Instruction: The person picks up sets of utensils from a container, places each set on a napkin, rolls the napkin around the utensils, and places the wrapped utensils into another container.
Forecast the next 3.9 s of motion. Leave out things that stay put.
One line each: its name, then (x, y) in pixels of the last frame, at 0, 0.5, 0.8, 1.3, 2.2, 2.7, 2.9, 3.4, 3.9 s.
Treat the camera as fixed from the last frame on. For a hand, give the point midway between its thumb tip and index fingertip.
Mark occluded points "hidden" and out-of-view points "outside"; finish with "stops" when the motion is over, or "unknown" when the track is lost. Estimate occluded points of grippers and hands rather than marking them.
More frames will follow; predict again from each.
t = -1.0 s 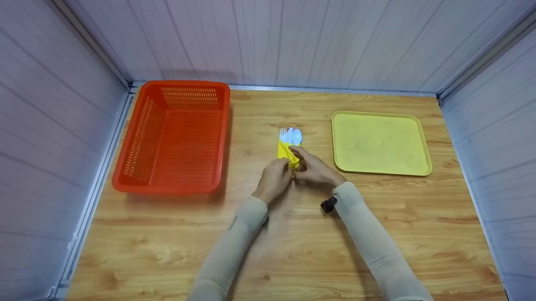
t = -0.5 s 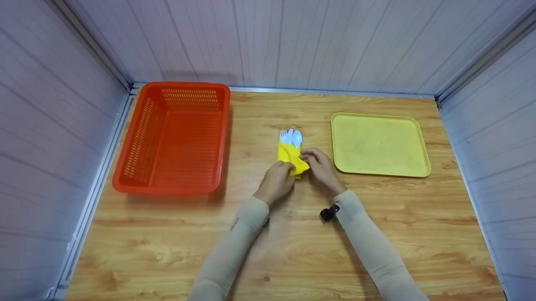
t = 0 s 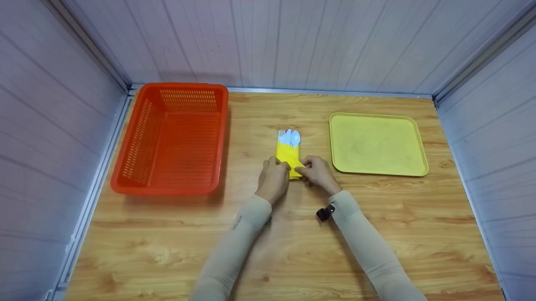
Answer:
right hand: (295, 167) (296, 167) (296, 167) (297, 167) (301, 182) (305, 184) (305, 184) (308, 178) (301, 168)

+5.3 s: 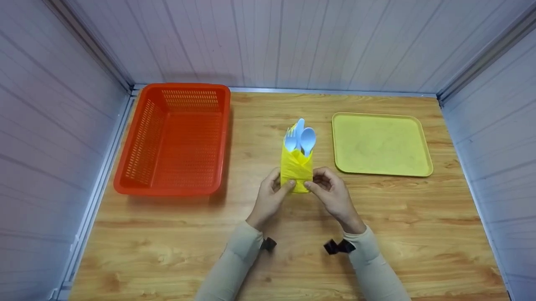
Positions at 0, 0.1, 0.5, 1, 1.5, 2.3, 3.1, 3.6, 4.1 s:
yellow napkin bundle with plastic utensils: (297, 160) (297, 160) (296, 160) (295, 161) (287, 159) (201, 110) (209, 131) (209, 135) hidden
left hand: (291, 173) (292, 173) (294, 175) (292, 175) (282, 172) (199, 122) (202, 139) (203, 144) unknown
right hand: (304, 177) (304, 177) (304, 179) (302, 180) (301, 182) (314, 186) (312, 191) (309, 192) unknown

